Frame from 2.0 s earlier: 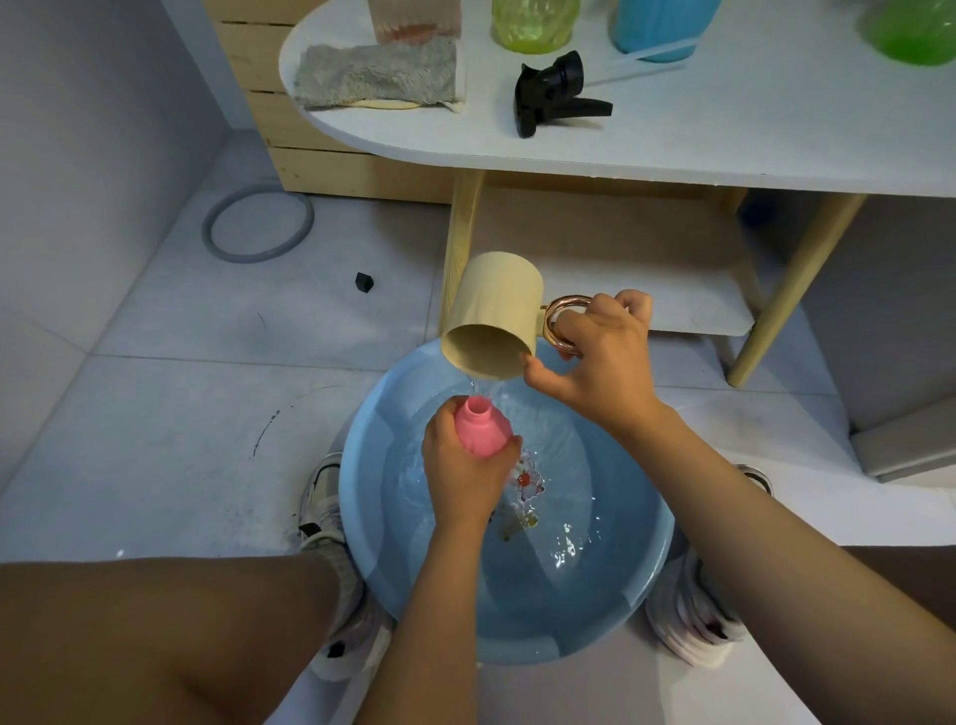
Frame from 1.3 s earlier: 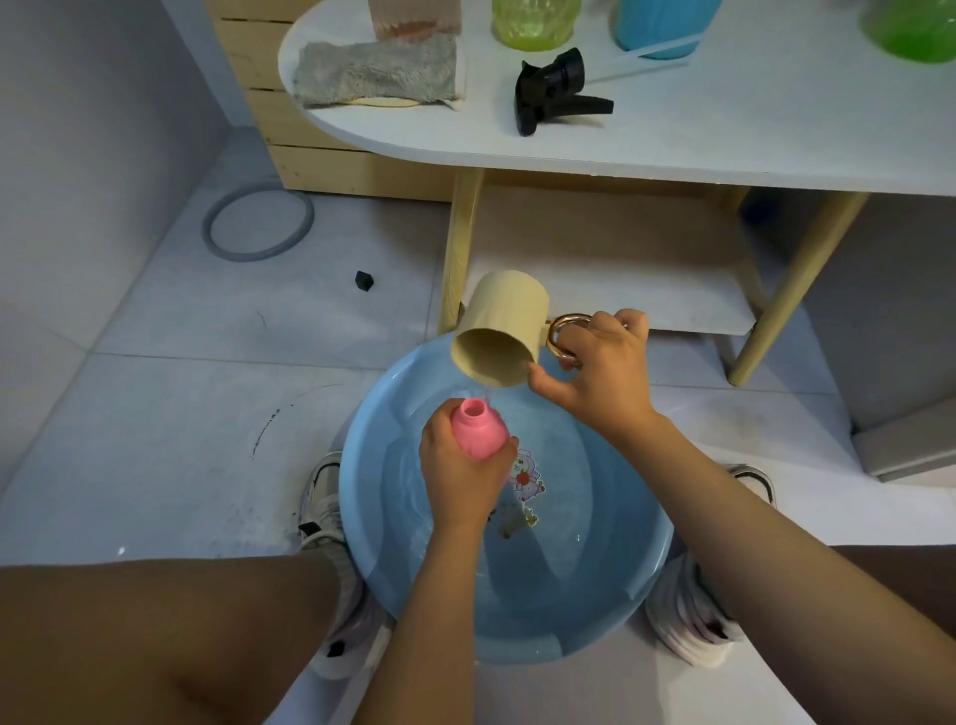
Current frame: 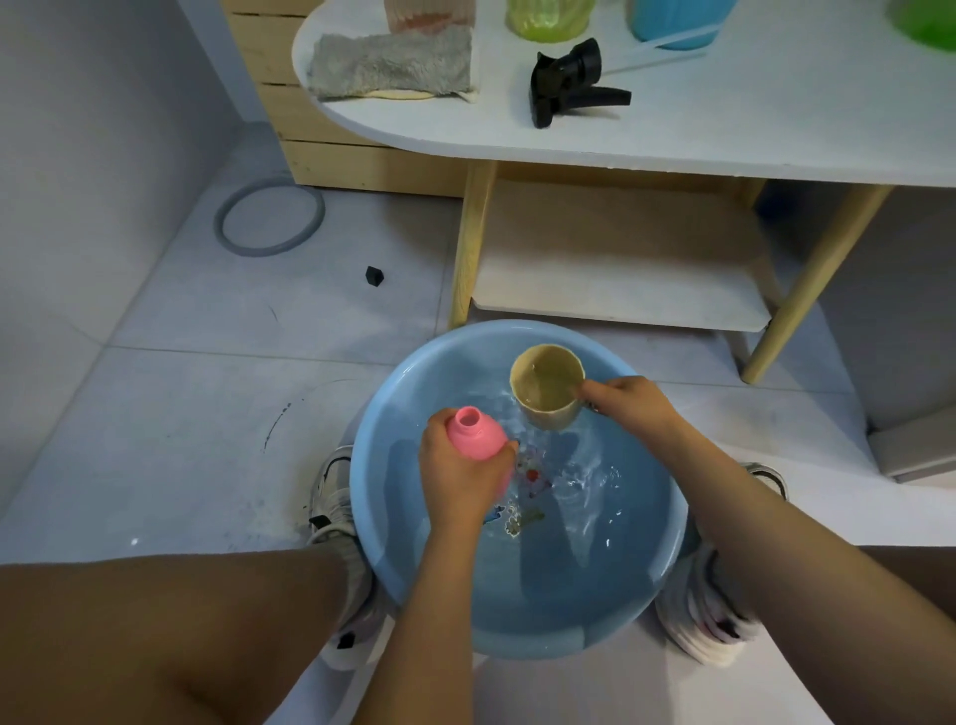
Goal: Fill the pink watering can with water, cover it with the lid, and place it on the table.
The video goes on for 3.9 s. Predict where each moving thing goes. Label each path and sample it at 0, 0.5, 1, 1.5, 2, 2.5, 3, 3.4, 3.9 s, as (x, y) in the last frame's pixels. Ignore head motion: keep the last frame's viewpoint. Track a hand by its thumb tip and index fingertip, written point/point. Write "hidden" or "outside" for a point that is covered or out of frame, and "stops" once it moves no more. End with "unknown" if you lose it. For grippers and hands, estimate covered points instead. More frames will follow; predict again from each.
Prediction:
pink spray bottle body: (478, 441) (489, 434) (491, 433) (493, 434) (493, 432) (492, 430) (492, 428) (488, 424) (492, 401)
beige mug with copper handle: (548, 386) (509, 342) (505, 333) (500, 327) (494, 326) (488, 329) (487, 326) (518, 327) (578, 357)
left hand: (517, 440)/(469, 413) (531, 433)/(481, 404) (534, 432)/(481, 402) (534, 435)/(483, 403) (530, 434)/(482, 402) (530, 431)/(480, 400) (530, 426)/(478, 396) (527, 422)/(479, 391) (526, 386)/(485, 332)
right hand: (576, 387)/(604, 406) (539, 355)/(585, 374) (534, 353)/(581, 366) (528, 352)/(576, 361) (525, 355)/(569, 357) (527, 360)/(565, 356) (528, 359)/(566, 354) (539, 361)/(579, 363) (591, 307)/(647, 347)

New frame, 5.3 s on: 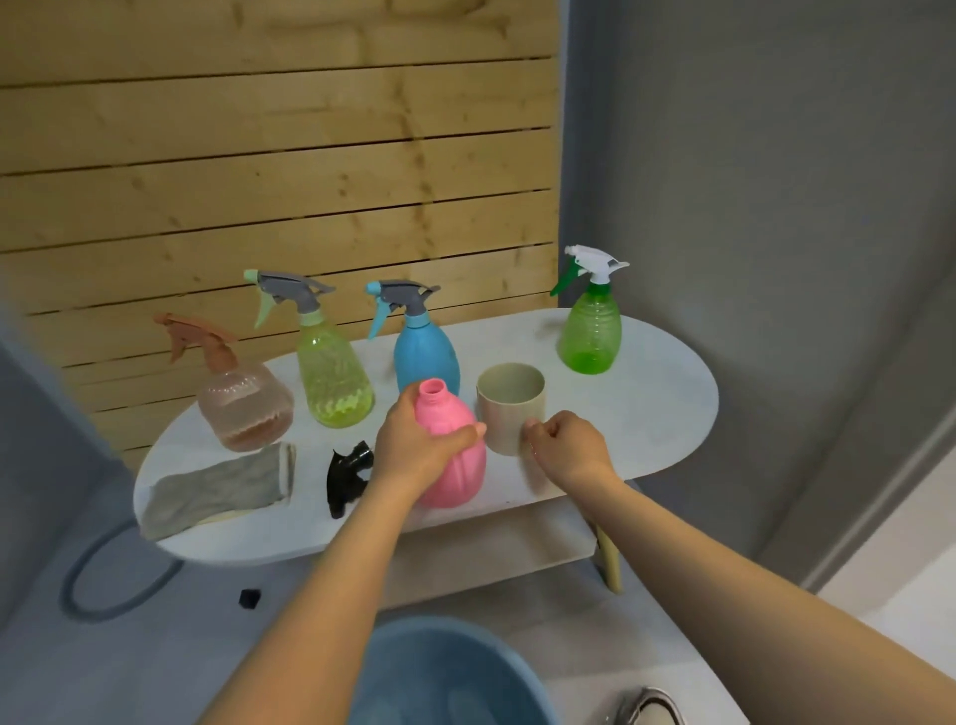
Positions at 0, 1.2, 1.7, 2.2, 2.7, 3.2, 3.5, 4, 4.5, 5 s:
pink spray bottle body: (450, 448) (431, 456) stops
beige mug with copper handle: (511, 407) (433, 407) stops
black spray head lid: (348, 477) (279, 459) (299, 405) (396, 225) (413, 293) (431, 354) (432, 361) (446, 377) (413, 373) (443, 357)
left hand: (483, 420)/(444, 378) (261, 466)/(259, 444) (259, 422)/(248, 380) (385, 394)/(381, 362) (419, 400)/(405, 366) (413, 389)/(409, 362) (442, 393)/(412, 373) (433, 391)/(421, 365) (430, 421)/(414, 385) (429, 422)/(414, 388)
right hand: (532, 418)/(547, 446) (353, 448)/(348, 397) (308, 401)/(300, 387) (425, 237)/(430, 201) (434, 305)/(435, 281) (442, 368)/(447, 366) (444, 374)/(443, 371) (473, 375)/(447, 368) (422, 397)/(431, 383) (415, 401)/(444, 381)

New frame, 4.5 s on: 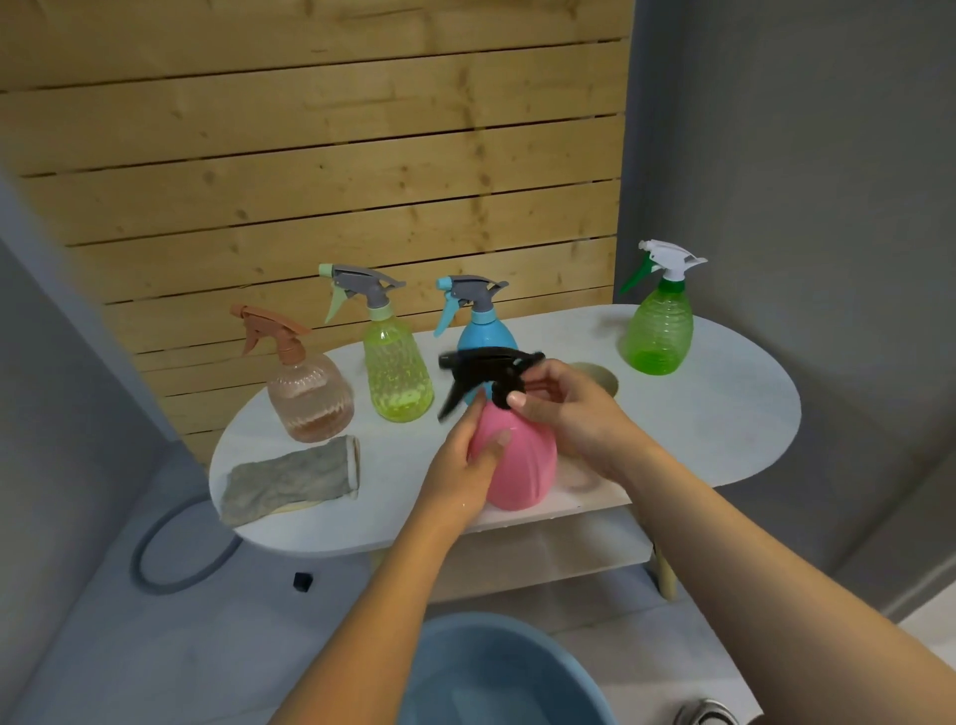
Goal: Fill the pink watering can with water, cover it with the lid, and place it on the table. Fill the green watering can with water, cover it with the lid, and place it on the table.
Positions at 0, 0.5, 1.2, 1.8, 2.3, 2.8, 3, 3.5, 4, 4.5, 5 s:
pink spray bottle body: (515, 456) (511, 459) (511, 454) (516, 452) (520, 452) (517, 458) (518, 456) (534, 341) (578, 327) (573, 347) (579, 340)
black spray head lid: (490, 372) (522, 357) (523, 373) (527, 373) (529, 376) (514, 387) (514, 386) (544, 211) (574, 238) (567, 276) (569, 277)
left hand: (507, 422)/(487, 384) (507, 423)/(487, 387) (505, 426)/(483, 389) (508, 431)/(486, 390) (509, 428)/(491, 386) (537, 450)/(506, 397) (545, 462)/(514, 396) (567, 337)/(514, 279) (585, 322)/(565, 279) (576, 350)/(556, 315) (588, 311)/(591, 309)
right hand: (501, 397)/(508, 383) (493, 401)/(520, 382) (523, 417)/(519, 383) (552, 382)/(526, 379) (518, 402)/(499, 389) (497, 413)/(488, 386) (495, 412)/(486, 387) (519, 250)/(549, 265) (563, 254)/(582, 260) (562, 290)/(577, 300) (635, 312)/(703, 292)

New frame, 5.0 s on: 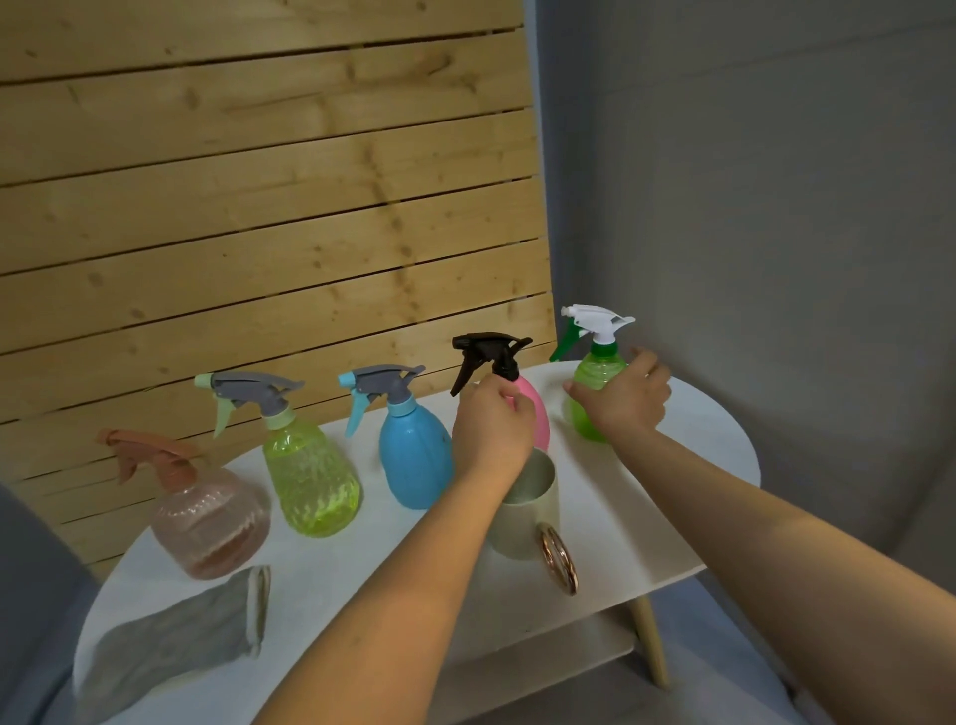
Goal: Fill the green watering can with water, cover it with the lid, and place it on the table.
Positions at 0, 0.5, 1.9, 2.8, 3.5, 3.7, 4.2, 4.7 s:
green ribbed spray bottle body: (597, 393) (599, 402) (449, 716) (496, 691) (544, 657) (532, 653) (425, 659) (401, 658)
white and green spray head lid: (593, 324) (593, 324) (273, 700) (339, 686) (218, 671) (301, 634) (347, 604) (347, 604)
left hand: (513, 391)/(518, 387) (522, 395)/(534, 391) (203, 685)/(233, 657) outside/(297, 675) (184, 651)/(193, 691) (276, 641)/(284, 650) (447, 703)/(402, 591) (423, 680)/(378, 609)
right hand: (568, 381)/(637, 351) (574, 384)/(620, 367) outside/(328, 685) outside/(386, 649) (447, 710)/(471, 591) (438, 702)/(466, 582) (368, 685)/(383, 596) (521, 482)/(569, 511)

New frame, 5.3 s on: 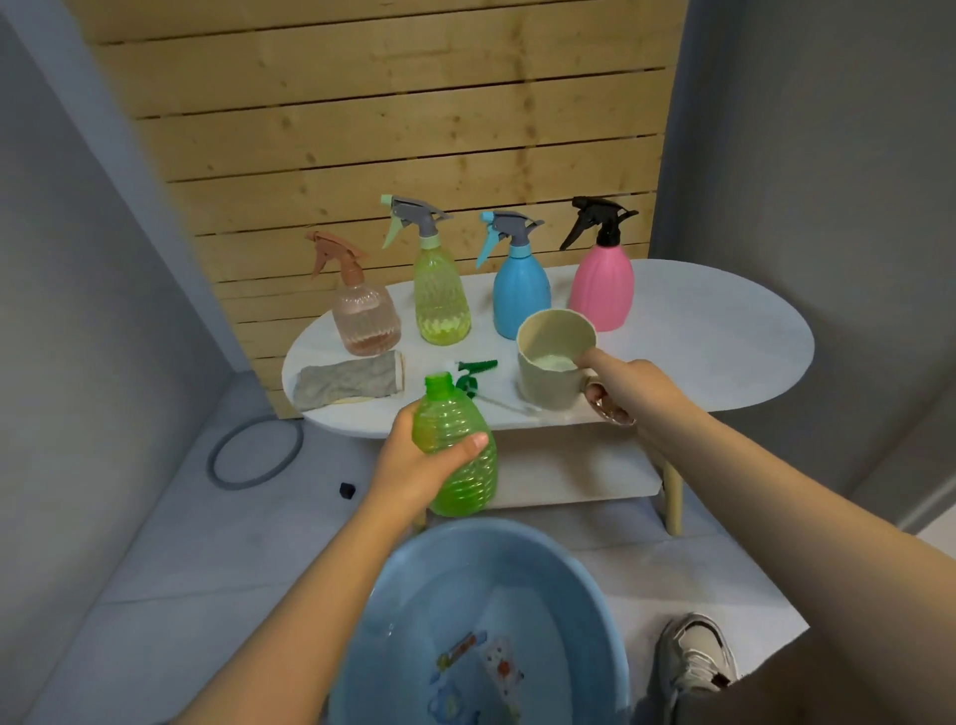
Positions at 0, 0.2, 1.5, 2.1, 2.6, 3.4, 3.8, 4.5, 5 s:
beige mug with copper handle: (556, 359) (519, 447) (504, 624) (501, 625) (480, 587) (474, 578) (470, 574) stops
green ribbed spray bottle body: (454, 448) (436, 522) (445, 675) (451, 674) (472, 662) (472, 653) stops
left hand: (483, 439)/(444, 403) (470, 501)/(424, 479) (482, 672)/(435, 654) (480, 690)/(440, 651) (503, 676)/(459, 635) (503, 663)/(456, 625) (501, 666)/(458, 627) (500, 663)/(455, 622) (500, 659)/(455, 619)
right hand: (578, 356)/(592, 391) (549, 430)/(574, 477) (519, 636)/(515, 641) (518, 620)/(547, 639) (497, 590)/(536, 611) (494, 592)/(529, 607) (491, 592)/(524, 603) stops

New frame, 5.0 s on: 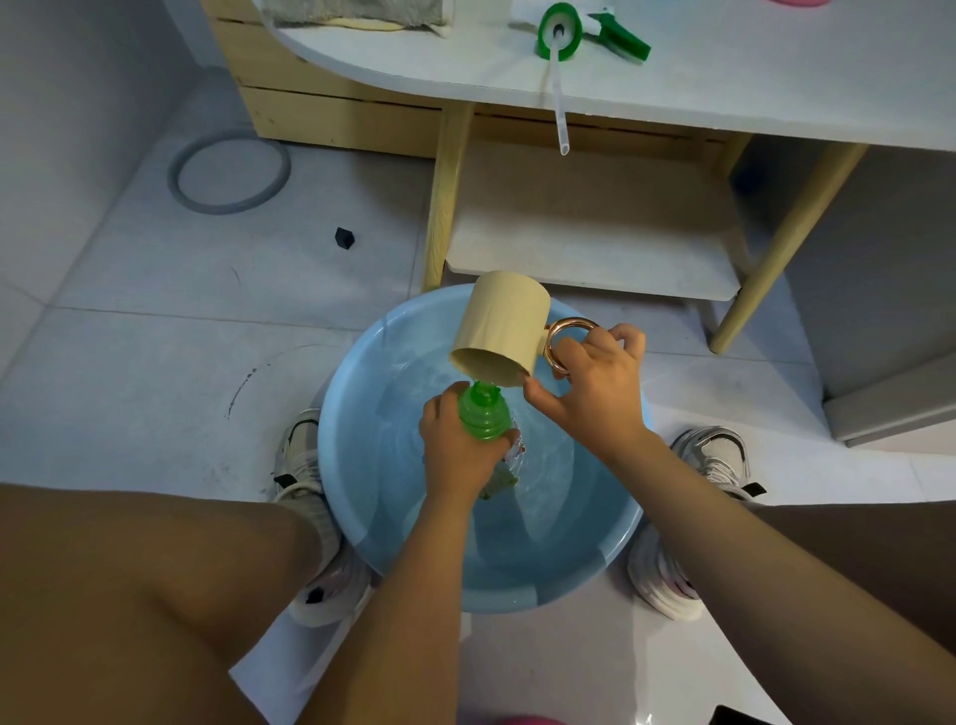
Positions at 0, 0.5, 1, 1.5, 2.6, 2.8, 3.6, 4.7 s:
beige mug with copper handle: (502, 329) (499, 328) (527, 338) (529, 410) (500, 340) (498, 339) (495, 327) (486, 327)
green ribbed spray bottle body: (484, 414) (484, 414) (479, 418) (446, 429) (472, 423) (475, 420) stops
left hand: (517, 428)/(470, 382) (517, 424)/(472, 383) (515, 432)/(453, 383) (478, 441)/(439, 414) (513, 430)/(471, 411) (511, 431)/(470, 405) (516, 430)/(471, 399) (513, 423)/(469, 390)
right hand: (528, 362)/(565, 368) (529, 363)/(567, 369) (537, 364)/(572, 383) (549, 471)/(565, 451) (526, 358)/(567, 382) (524, 359)/(562, 382) (518, 351)/(558, 371) (513, 358)/(554, 363)

